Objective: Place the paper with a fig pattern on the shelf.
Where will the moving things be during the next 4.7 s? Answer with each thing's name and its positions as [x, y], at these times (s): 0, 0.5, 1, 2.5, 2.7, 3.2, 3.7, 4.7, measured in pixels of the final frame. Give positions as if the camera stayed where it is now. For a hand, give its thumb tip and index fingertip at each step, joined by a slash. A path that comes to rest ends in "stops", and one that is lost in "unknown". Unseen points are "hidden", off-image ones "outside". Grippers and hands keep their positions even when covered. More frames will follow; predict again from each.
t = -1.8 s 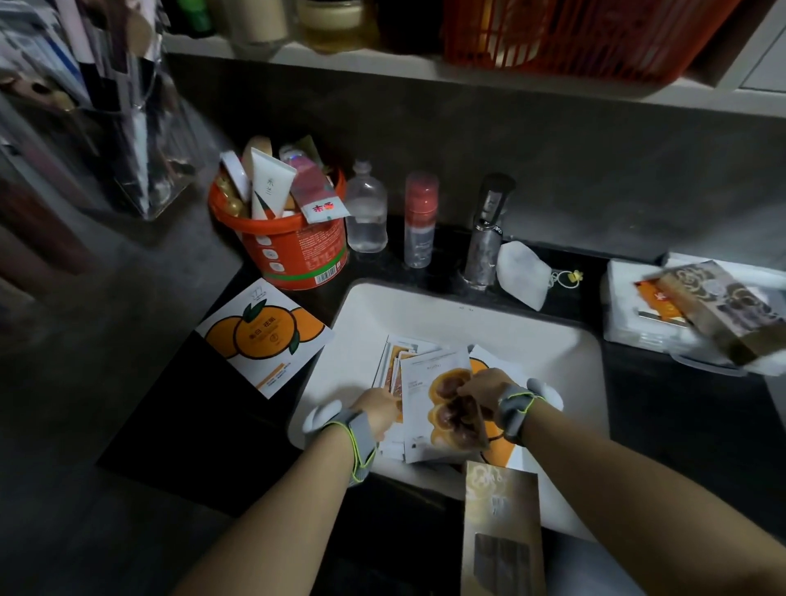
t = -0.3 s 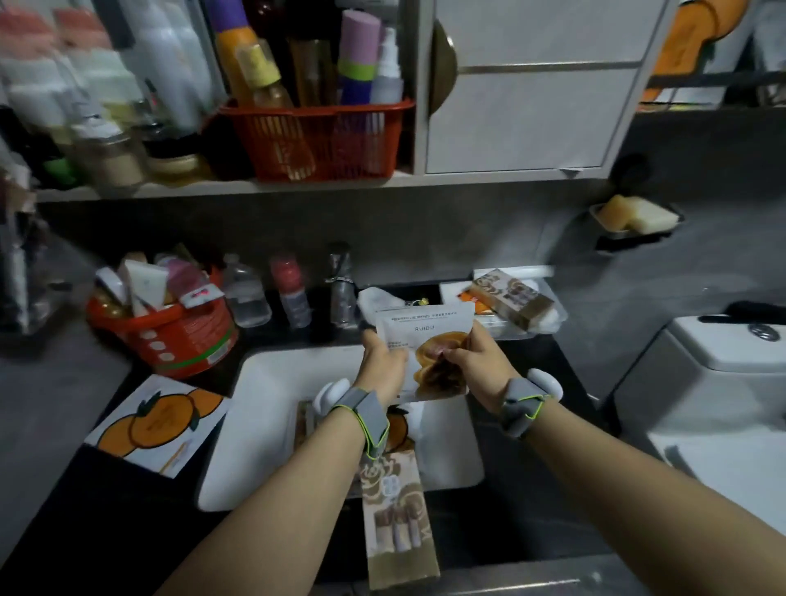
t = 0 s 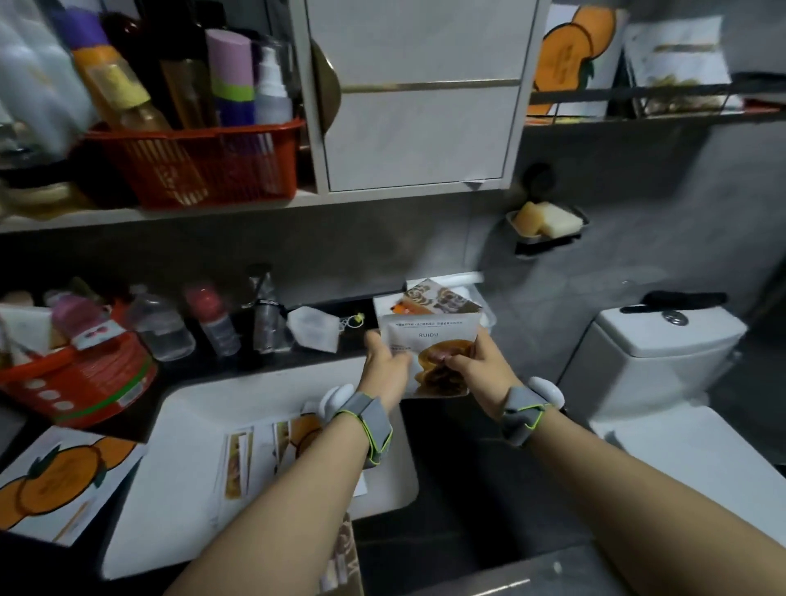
white packet with fig pattern: [430, 354] [451, 383] [483, 311] [698, 23] [694, 46] [671, 77] [662, 69] [664, 70]
left hand: [403, 350]/[387, 335] [439, 368]/[431, 352] [461, 311]/[455, 292] [646, 48]/[658, 45] [644, 57]/[653, 66] [620, 91]/[612, 101] [619, 82]/[612, 71] [654, 74]/[648, 82]
right hand: [445, 362]/[443, 330] [467, 390]/[464, 365] [498, 329]/[487, 313] [747, 32]/[739, 17] [737, 53]/[733, 44] [725, 86]/[706, 86] [696, 96]/[699, 63] [693, 98]/[717, 49]

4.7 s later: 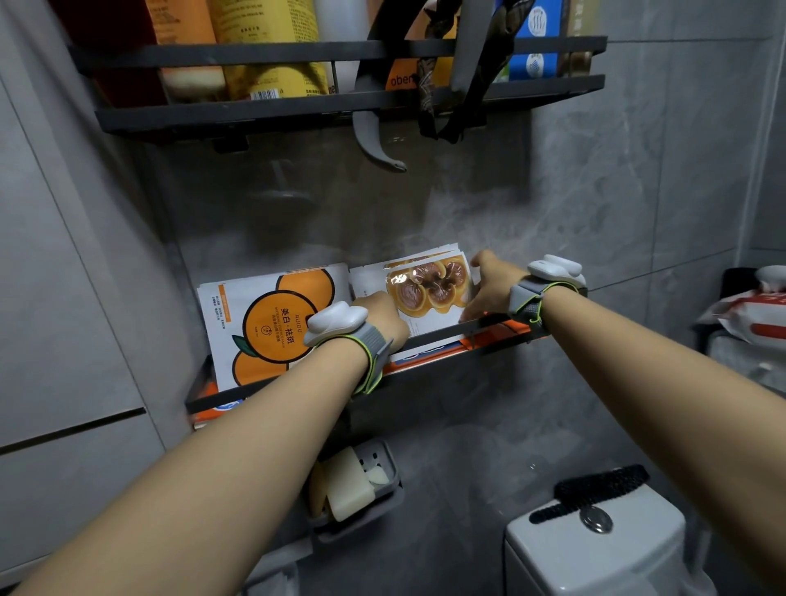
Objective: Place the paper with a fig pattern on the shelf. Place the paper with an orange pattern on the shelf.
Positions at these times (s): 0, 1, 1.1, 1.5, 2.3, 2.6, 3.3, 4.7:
left hand: [389, 318]/[387, 325] [238, 413]/[246, 378] [192, 461]/[201, 424] outside outside unknown
right hand: [457, 320]/[469, 268] [263, 402]/[259, 382] [217, 444]/[215, 424] outside outside outside outside outside

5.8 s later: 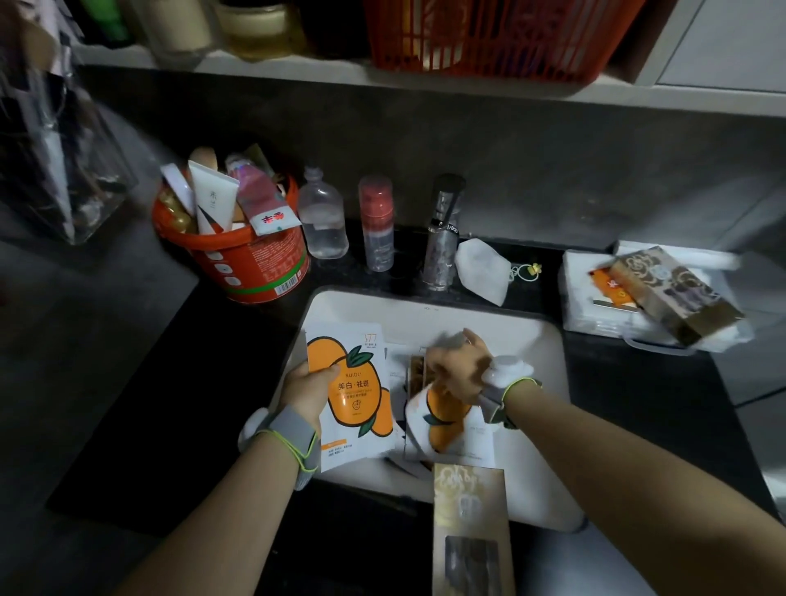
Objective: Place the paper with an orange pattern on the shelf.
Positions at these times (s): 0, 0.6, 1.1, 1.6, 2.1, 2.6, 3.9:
white packet with orange pattern: [351, 393] [307, 372] hidden hidden hidden hidden hidden
white packet with orange pattern: [445, 412] [387, 350] [461, 361] [667, 314] outside outside outside
left hand: [338, 364]/[342, 363] [320, 340]/[325, 332] [437, 339]/[442, 327] [622, 305]/[609, 288] outside outside outside
right hand: [440, 374]/[436, 373] [416, 326]/[425, 327] [484, 335]/[507, 317] [695, 360]/[681, 318] outside outside outside

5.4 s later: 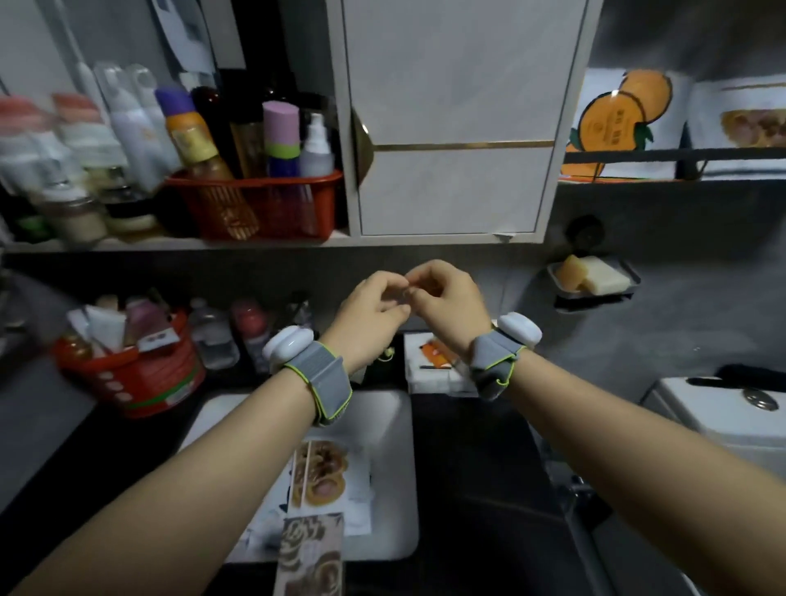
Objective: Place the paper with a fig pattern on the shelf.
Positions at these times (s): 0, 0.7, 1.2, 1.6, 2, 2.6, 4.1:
white packet with fig pattern: [329, 476] [329, 476] [326, 473] [332, 464] [344, 458] [338, 389] [477, 411]
left hand: [403, 308]/[409, 286] [280, 434]/[291, 422] [284, 483]/[288, 474] [308, 484]/[326, 466] [284, 471]/[295, 452] [314, 415]/[329, 388] [427, 397]/[432, 395]
right hand: [413, 292]/[403, 285] [342, 420]/[329, 415] [341, 479]/[326, 475] [309, 472]/[332, 446] [344, 456]/[349, 438] [330, 394]/[337, 383] [522, 418]/[518, 404]

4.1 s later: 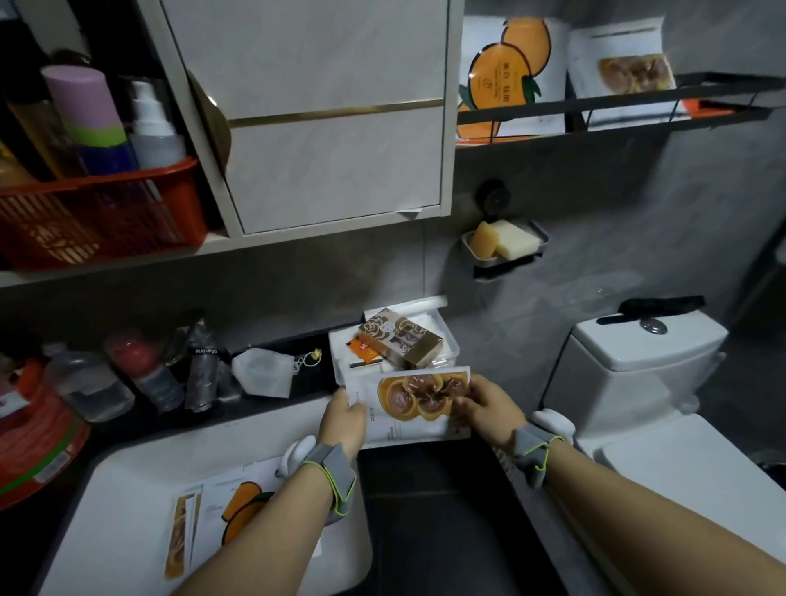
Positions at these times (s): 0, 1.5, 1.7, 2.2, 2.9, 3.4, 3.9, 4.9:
white packet with fig pattern: [411, 404] [655, 25] [636, 61] [620, 84] [625, 67] [619, 71] [621, 73] [614, 83]
left hand: [357, 402]/[363, 398] [583, 36]/[604, 6] [588, 66]/[582, 43] [571, 103]/[572, 58] [575, 77]/[593, 23] [593, 108]/[615, 24] [602, 100]/[619, 14] [625, 81]/[614, 25]
right hand: [456, 401]/[450, 387] [710, 20]/[694, 5] [683, 61]/[672, 64] [659, 97]/[653, 91] [655, 80]/[656, 63] [647, 85]/[659, 71] [657, 75]/[679, 36] [634, 72]/[636, 47]

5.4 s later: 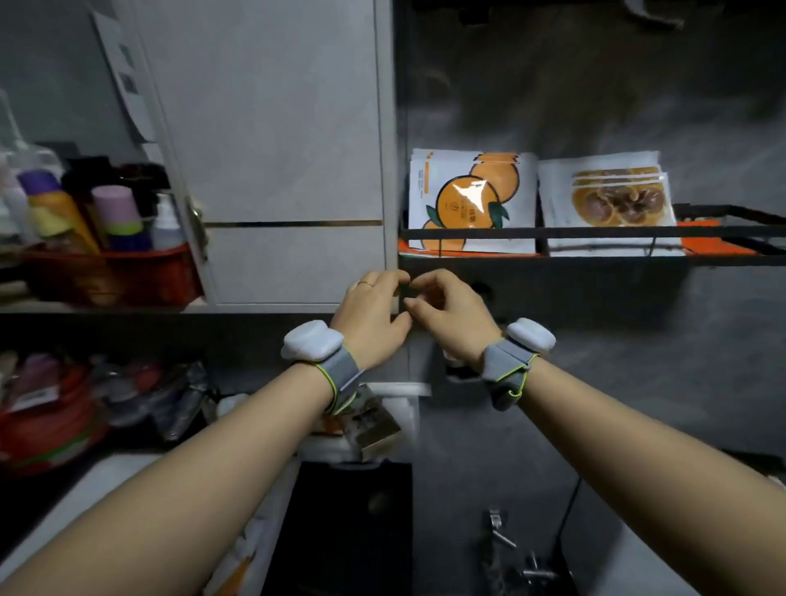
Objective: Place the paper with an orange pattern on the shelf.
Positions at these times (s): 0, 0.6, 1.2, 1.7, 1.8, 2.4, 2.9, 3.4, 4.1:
white packet with orange pattern: hidden [177, 574] [177, 574] [180, 582] [182, 577] [183, 532] [197, 489] [277, 440] [424, 329]
left hand: [405, 308]/[407, 273] [225, 401]/[227, 372] [145, 515]/[166, 494] [156, 570]/[165, 564] [165, 561]/[188, 542] [154, 519]/[186, 503] [175, 464]/[182, 456] [228, 441]/[233, 440] [348, 327]/[340, 321]
right hand: [406, 298]/[409, 284] [241, 384]/[245, 374] [200, 519]/[209, 496] [178, 561]/[213, 535] [173, 535]/[217, 522] [216, 515]/[239, 483] [238, 478]/[228, 474] [323, 436]/[317, 434] [486, 326]/[482, 324]

